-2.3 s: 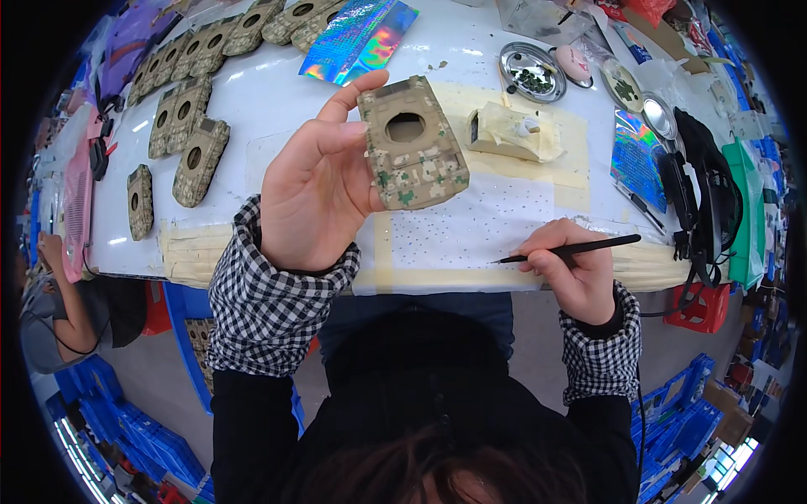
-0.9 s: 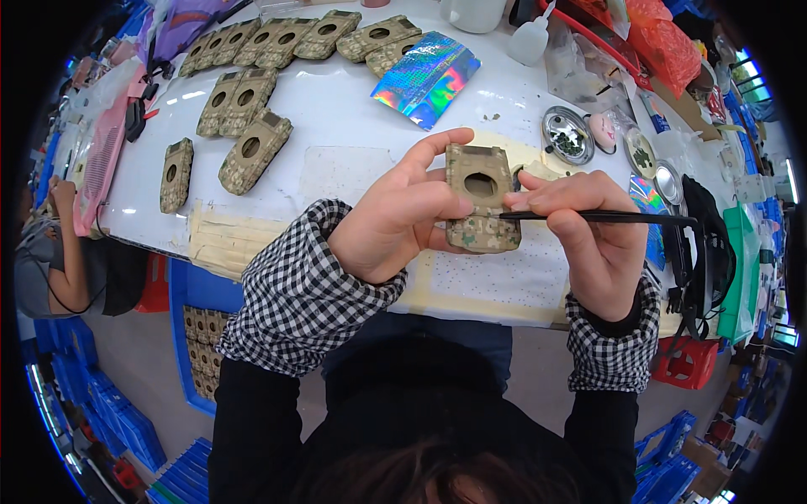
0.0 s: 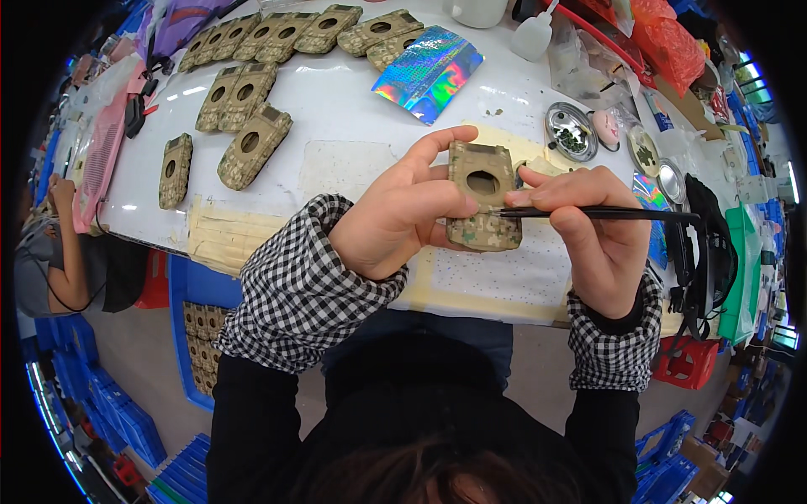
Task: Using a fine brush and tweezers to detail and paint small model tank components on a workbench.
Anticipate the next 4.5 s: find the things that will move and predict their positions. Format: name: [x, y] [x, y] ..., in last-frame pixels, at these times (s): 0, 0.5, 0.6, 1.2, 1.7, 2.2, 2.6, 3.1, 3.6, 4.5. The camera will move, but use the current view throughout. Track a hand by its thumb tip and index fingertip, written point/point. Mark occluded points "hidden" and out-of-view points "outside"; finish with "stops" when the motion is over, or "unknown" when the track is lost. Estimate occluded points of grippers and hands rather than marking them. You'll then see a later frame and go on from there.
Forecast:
black tweezers: [595, 213] [595, 212] [595, 213] [595, 213] [596, 214] [597, 212] [652, 211] [604, 217] [600, 210] [598, 228]
thin wooden-handled glue applicator: [573, 185] [573, 185] [573, 185] [573, 185] [573, 185] [573, 185] [573, 185] [568, 181] [567, 178] [542, 215]
right hand: [547, 210]/[539, 204] [554, 209]/[543, 202] [548, 211]/[537, 203] [556, 211]/[543, 200] [553, 210]/[542, 203] [563, 211]/[548, 199] [639, 209]/[624, 190] [575, 190]/[586, 175] [573, 184]/[584, 174] [559, 208]/[558, 203]

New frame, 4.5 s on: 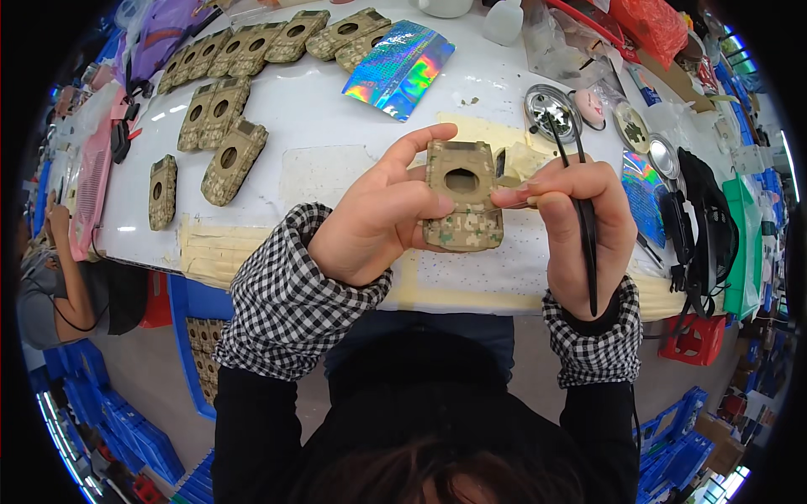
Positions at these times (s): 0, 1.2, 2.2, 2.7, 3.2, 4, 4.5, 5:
black tweezers: [581, 212] [582, 208] [584, 210] [643, 209] [617, 208] [614, 260] stops
thin wooden-handled glue applicator: [521, 203] [520, 196] [523, 199] [595, 180] [549, 156] stops
right hand: [537, 195]/[536, 190] [542, 185]/[536, 182] [539, 190]/[538, 185] [612, 171]/[603, 168] [596, 176]/[604, 147] [590, 254]/[585, 254] stops

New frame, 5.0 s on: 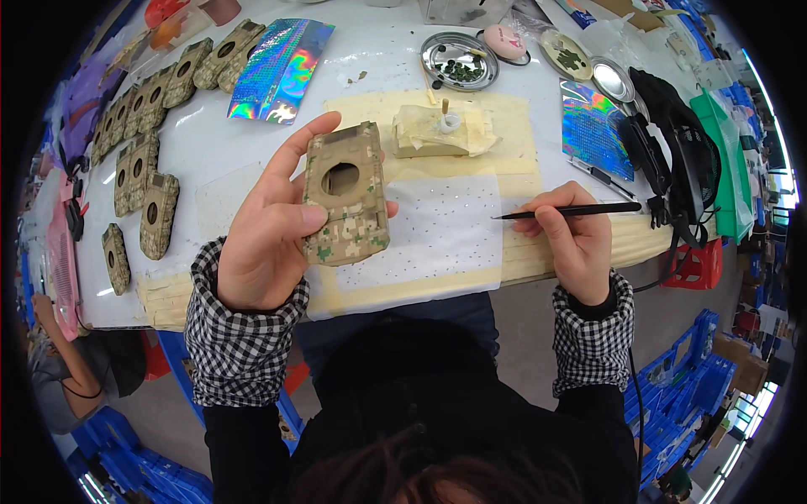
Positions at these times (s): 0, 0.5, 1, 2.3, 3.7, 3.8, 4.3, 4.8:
black tweezers: [569, 210] [568, 210] [573, 210] [463, 132] [468, 146] [467, 147] [474, 160] [475, 165]
right hand: [537, 209]/[531, 211] [537, 208]/[531, 210] [543, 207]/[537, 210] [402, 146]/[408, 158] [401, 168]/[409, 166] [401, 168]/[409, 166] [403, 179]/[405, 168] [399, 189]/[407, 169]

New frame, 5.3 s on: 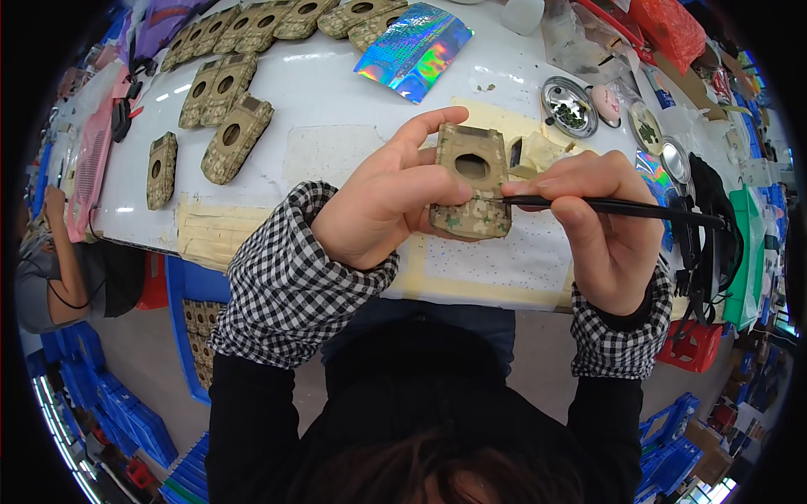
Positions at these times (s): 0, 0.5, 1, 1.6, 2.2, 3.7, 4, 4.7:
camouflage model tank hull: [472, 181] [472, 181] [466, 184] [465, 186] [466, 185] [478, 154] [472, 155] [480, 168]
black tweezers: [608, 207] [608, 207] [602, 193] [602, 195] [604, 194] hidden hidden [682, 306]
left hand: [456, 189]/[466, 121] [456, 189]/[466, 122] [464, 194]/[464, 124] [465, 197]/[466, 123] [461, 196]/[468, 124] [449, 149]/[466, 100] [445, 151]/[462, 101] [443, 141]/[469, 105]
right hand: [550, 204]/[549, 192] [554, 202]/[551, 191] [584, 190]/[554, 174] stops

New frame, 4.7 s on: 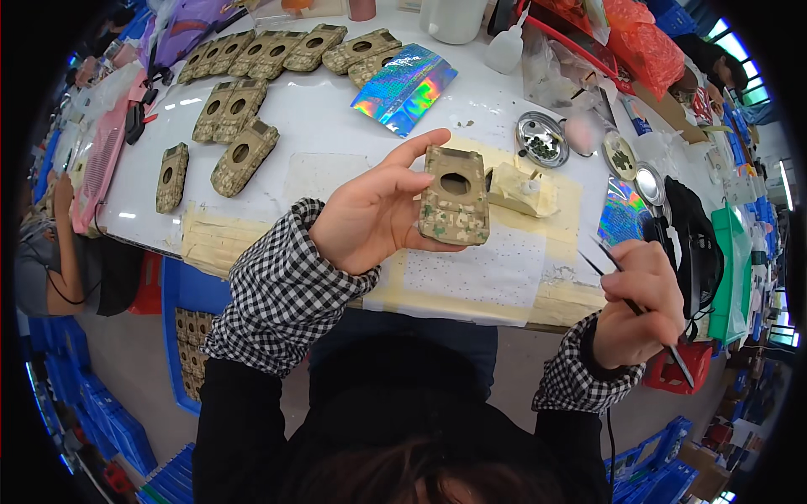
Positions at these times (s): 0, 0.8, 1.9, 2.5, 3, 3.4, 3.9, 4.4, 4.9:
camouflage model tank hull: [454, 195] [456, 204] [454, 207] [457, 215] stops
black tweezers: [637, 306] [590, 220] [619, 241] [568, 227] [565, 225] [566, 224] [595, 224] [591, 231] [564, 224]
thin wooden-handled glue applicator: [535, 178] [535, 178] [565, 197] [513, 208] [510, 208] [510, 207] [559, 178] [538, 211] [509, 209]
left hand: [421, 172]/[448, 140] [430, 172]/[448, 150] [427, 168]/[456, 156] [436, 175]/[465, 162] unknown
right hand: [662, 341]/[611, 277] [559, 170]/[564, 160] [569, 193]/[578, 182] [529, 200]/[523, 196] [536, 197]/[522, 197] [530, 198]/[522, 194] [568, 171]/[580, 173] [547, 201]/[552, 192] [519, 199]/[517, 193]

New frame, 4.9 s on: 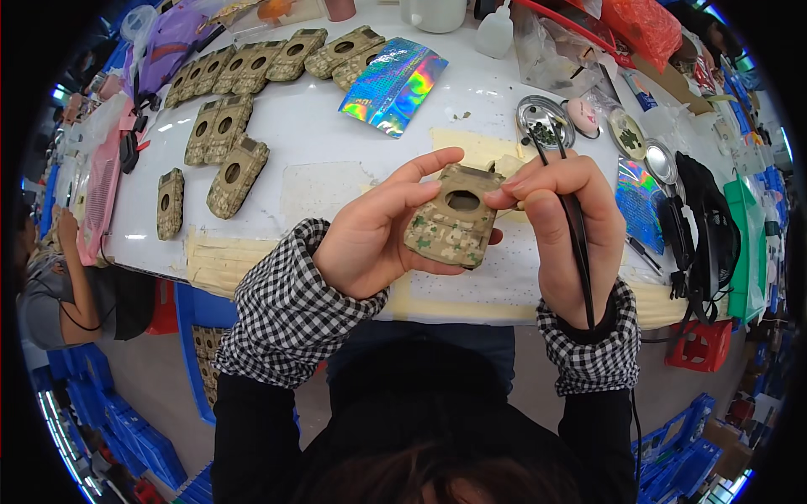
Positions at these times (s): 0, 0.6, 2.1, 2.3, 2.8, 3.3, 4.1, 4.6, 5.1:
camouflage model tank hull: [455, 215] [452, 211] [432, 179] [429, 179] hidden hidden hidden [428, 178] [436, 194]
black tweezers: [574, 220] [624, 209] [526, 229] [519, 229] [520, 226] [521, 225] [521, 224] [526, 222] [604, 215]
thin wooden-handled glue applicator: [512, 208] [572, 173] [537, 168] stops
left hand: [429, 176]/[465, 156] [423, 170]/[456, 149] [381, 144]/[431, 127] [382, 145]/[433, 128] unknown
right hand: [522, 197]/[519, 189] [591, 163]/[591, 165] [474, 239]/[478, 234] [468, 240]/[473, 235] [469, 237]/[476, 234] [469, 237]/[473, 233] [471, 236]/[474, 232] [476, 231]/[481, 229] [558, 217]/[561, 200]

